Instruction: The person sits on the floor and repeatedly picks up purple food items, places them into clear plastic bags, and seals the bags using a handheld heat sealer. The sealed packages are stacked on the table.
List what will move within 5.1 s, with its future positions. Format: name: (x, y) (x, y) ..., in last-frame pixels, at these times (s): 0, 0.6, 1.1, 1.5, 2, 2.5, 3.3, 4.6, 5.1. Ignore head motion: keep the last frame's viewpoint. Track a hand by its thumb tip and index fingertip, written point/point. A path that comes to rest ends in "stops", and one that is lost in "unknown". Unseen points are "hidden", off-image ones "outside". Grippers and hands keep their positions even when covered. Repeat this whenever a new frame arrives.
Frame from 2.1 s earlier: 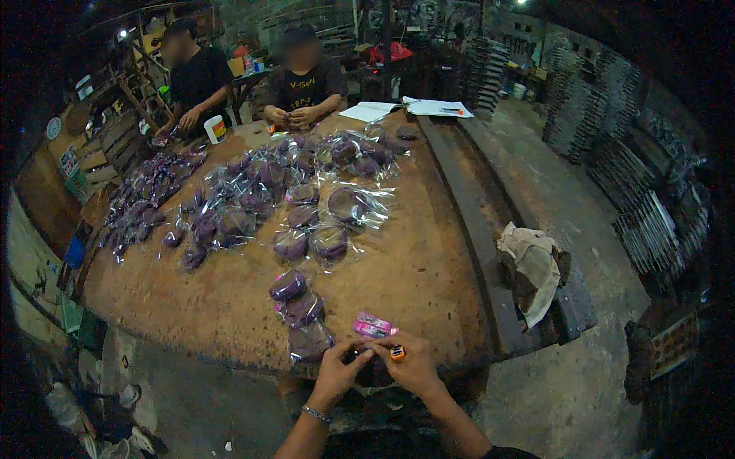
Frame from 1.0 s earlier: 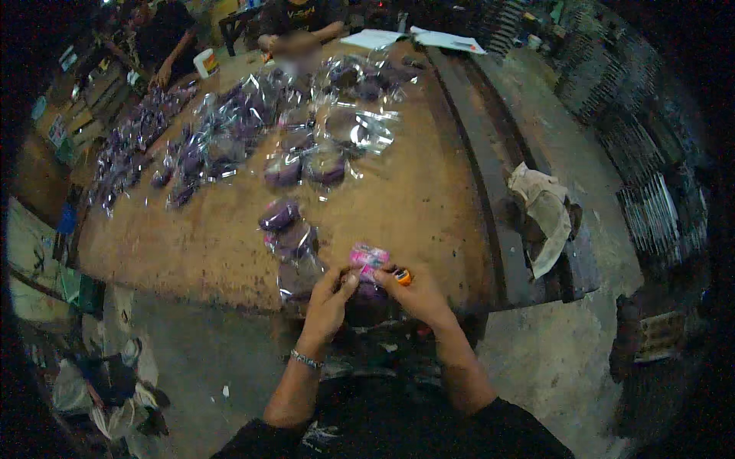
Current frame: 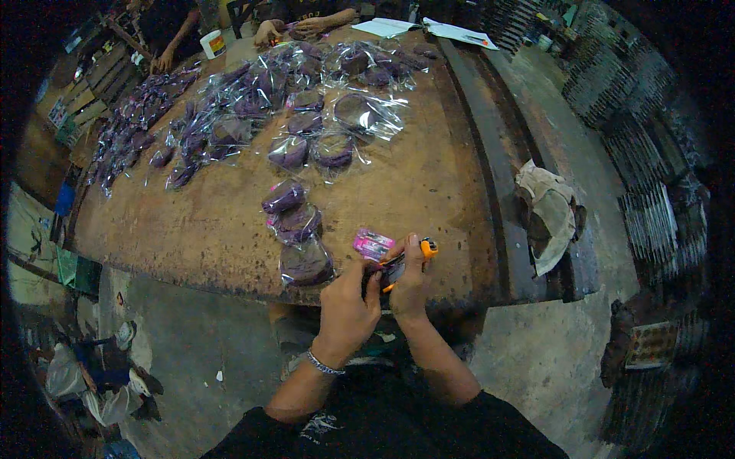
orange stapler: (413, 257) (421, 268) (449, 275) (451, 270) (457, 263) (448, 312) (450, 279) (408, 324) (437, 304)
bagged purple bun: (380, 287) (382, 297) (269, 232) (267, 233) stops
bagged purple bun: (289, 151) (289, 151) (289, 151) (295, 154) (366, 223) (416, 295) (390, 304) (373, 323) (382, 332)
left hand: (376, 278)/(372, 263) (382, 291)/(382, 273) (256, 202)/(245, 189) (301, 156)/(298, 148) (350, 199)/(350, 195) (410, 275)/(406, 273) (391, 288)/(395, 278) (361, 272)/(373, 271) (381, 287)/(391, 288)
right hand: (415, 234)/(399, 254) (431, 241)/(416, 260) (443, 258)/(440, 270) (446, 253)/(441, 264) (445, 248)/(441, 254) (397, 333)/(428, 267) (413, 273)/(416, 276) (368, 325)/(384, 301) (398, 290)/(390, 286)

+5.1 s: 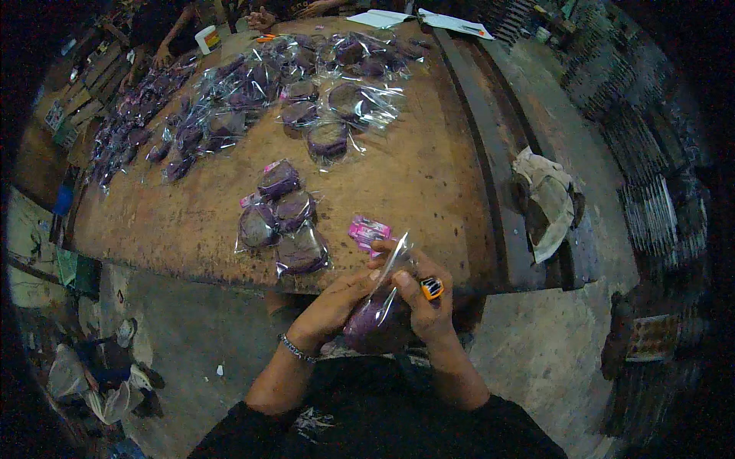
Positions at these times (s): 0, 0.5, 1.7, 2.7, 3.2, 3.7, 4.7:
orange stapler: (431, 289) (414, 294) (406, 286) (382, 234) (406, 259) (404, 268) (445, 249)
bagged purple bun: (374, 318) (368, 320) (367, 291) (359, 280) (366, 289) (373, 294) (315, 232)
small pink label: hidden hidden hidden (366, 233) (369, 263) (364, 266) (297, 211)
left hand: (375, 273)/(386, 274) (369, 272)/(381, 283) (370, 263)/(367, 261) (348, 260)/(350, 257) (357, 260)/(361, 259) (365, 268)/(369, 258) (304, 212)/(306, 201)
right hand: (391, 276)/(384, 272) (374, 287)/(374, 275) (384, 265)/(380, 259) (377, 236)/(384, 227) (383, 255)/(386, 255) (374, 271)/(380, 268) (458, 223)/(443, 237)

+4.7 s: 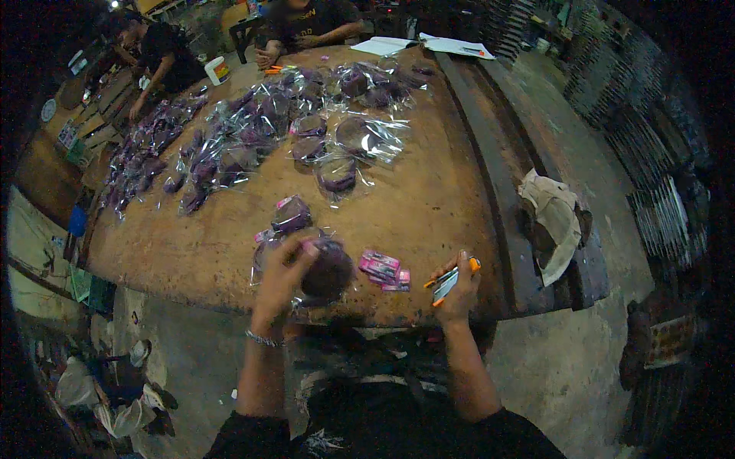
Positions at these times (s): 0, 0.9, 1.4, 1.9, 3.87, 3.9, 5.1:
orange stapler: (452, 279) (437, 282) (448, 284) (448, 300) (439, 307) (435, 309) (436, 299)
bagged purple bun: (326, 267) (297, 233) (284, 217) stops
bagged purple bun: (336, 174) (329, 184) (392, 279) (390, 316) (376, 328) (378, 330) (381, 332)
small pink label: (309, 247) (279, 222) (265, 211) stops
left hand: (315, 249)/(317, 238) (347, 161)/(314, 151) (373, 292)/(399, 262) (381, 300)/(387, 291) (367, 313)/(376, 300) (368, 308)/(378, 297) (360, 296)/(378, 305)
right hand: (464, 253)/(450, 267) (428, 270)/(423, 281) (411, 286)/(417, 280) (416, 291)/(417, 291) (413, 303)/(418, 291) (402, 307)/(409, 297) (409, 291)/(414, 286)

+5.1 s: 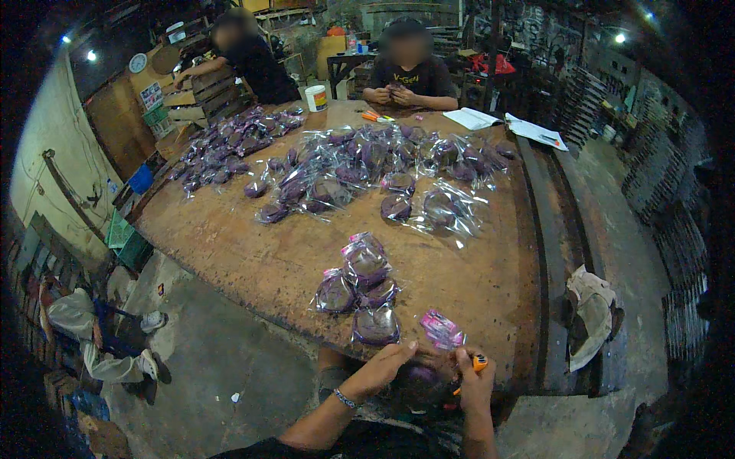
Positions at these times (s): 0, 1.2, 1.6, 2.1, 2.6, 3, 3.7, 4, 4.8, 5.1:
orange stapler: (478, 364) (473, 378) (481, 370) (476, 373) (470, 379) (468, 372) (449, 326) (456, 326) (491, 340) (482, 345)
bagged purple bun: (423, 382) (423, 396) (431, 382) (434, 388) (431, 390) (435, 380) (416, 362) (416, 353) (435, 356) (442, 370)
small pink label: hidden hidden hidden hidden hidden hidden (436, 322) (440, 320) (438, 349) (429, 312)
left hand: (415, 346)/(426, 358) (434, 360)/(436, 366) (434, 365)/(436, 346) (443, 368)/(449, 349) (440, 366)/(443, 356) (437, 361)/(436, 359) (407, 338)/(409, 337) (411, 338)/(413, 330) (430, 349)/(428, 340) (442, 367)/(443, 354)
right hand: (458, 352)/(462, 349) (452, 366)/(451, 362) (460, 357)/(463, 359) (456, 359)/(458, 349) (452, 360)/(453, 351) (447, 361)/(448, 351) (441, 324)/(447, 319) (444, 320)/(449, 315) (507, 320)/(496, 326) (474, 334)/(459, 347)

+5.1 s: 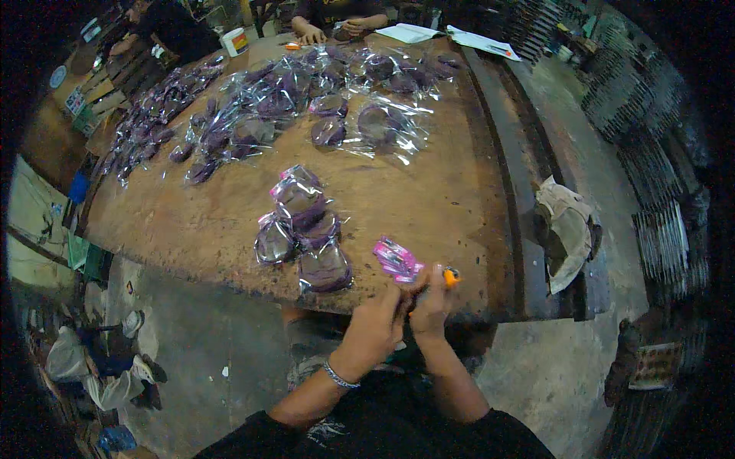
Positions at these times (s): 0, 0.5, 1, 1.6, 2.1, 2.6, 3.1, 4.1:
orange stapler: (448, 278) (469, 282) (456, 281) (451, 284) (447, 296) (447, 280) (442, 279) (434, 326)
bagged purple bun: (404, 316) (355, 207) (348, 201) stops
bagged purple bun: (328, 132) (328, 132) (331, 134) (333, 203) (396, 301) (397, 299) (399, 303) (394, 353)
small pink label: (378, 249) (350, 187) (331, 183) stops
left hand: (406, 308)/(404, 293) (351, 203)/(341, 187) (337, 145)/(341, 130) (354, 166)/(347, 165) (401, 304)/(395, 272) (382, 275)/(381, 280) (371, 267)/(376, 271) (392, 312)/(396, 317)
right hand: (436, 265)/(421, 282) (476, 260)/(466, 270) (443, 271)/(441, 281) (432, 269)/(445, 255) (410, 302)/(425, 273) (424, 274)/(427, 280) (424, 272)/(431, 281) (407, 314)/(404, 303)

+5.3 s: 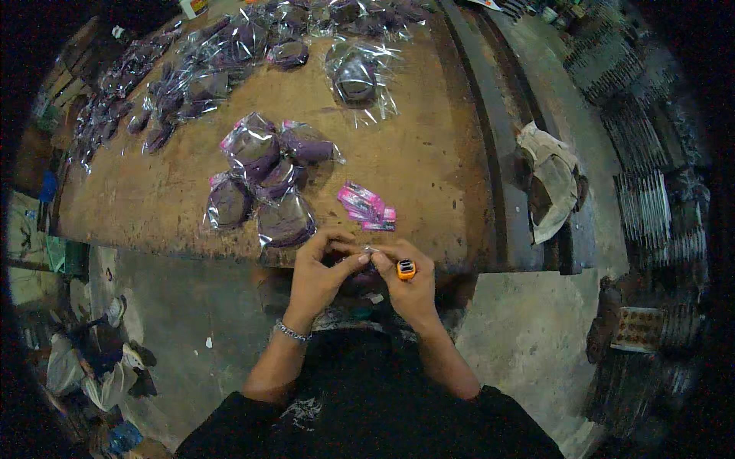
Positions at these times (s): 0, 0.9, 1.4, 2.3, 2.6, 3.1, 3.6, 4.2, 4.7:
orange stapler: (405, 270) (370, 196) (393, 241) (432, 245) (454, 240) (442, 235) (450, 224) (433, 239) (433, 235)
bagged purple bun: (363, 278) (322, 238) (354, 267) (393, 275) (343, 209) (319, 152) (298, 102) stops
bagged purple bun: (354, 78) (354, 78) (354, 78) (354, 78) (354, 78) (358, 81) (349, 67) (380, 266) (378, 262)
small pink label: hidden (351, 193) (349, 237) (330, 194) (324, 178) hidden hidden (274, 101) (274, 101)
left hand: (360, 254)/(358, 244) (316, 219)/(315, 217) (347, 236)/(352, 226) (399, 270)/(393, 259) (330, 192)/(336, 185) (348, 77)/(362, 60) (348, 86)/(351, 55) (378, 229)/(389, 239) (360, 220)/(379, 224)
right hand: (374, 257)/(372, 250) (362, 198)/(371, 183) (364, 236)/(370, 230) (440, 221)/(421, 240) (465, 215)/(450, 229) (431, 220)/(428, 230) (436, 207)/(427, 215) (397, 236)/(400, 238) (408, 221)/(413, 234)

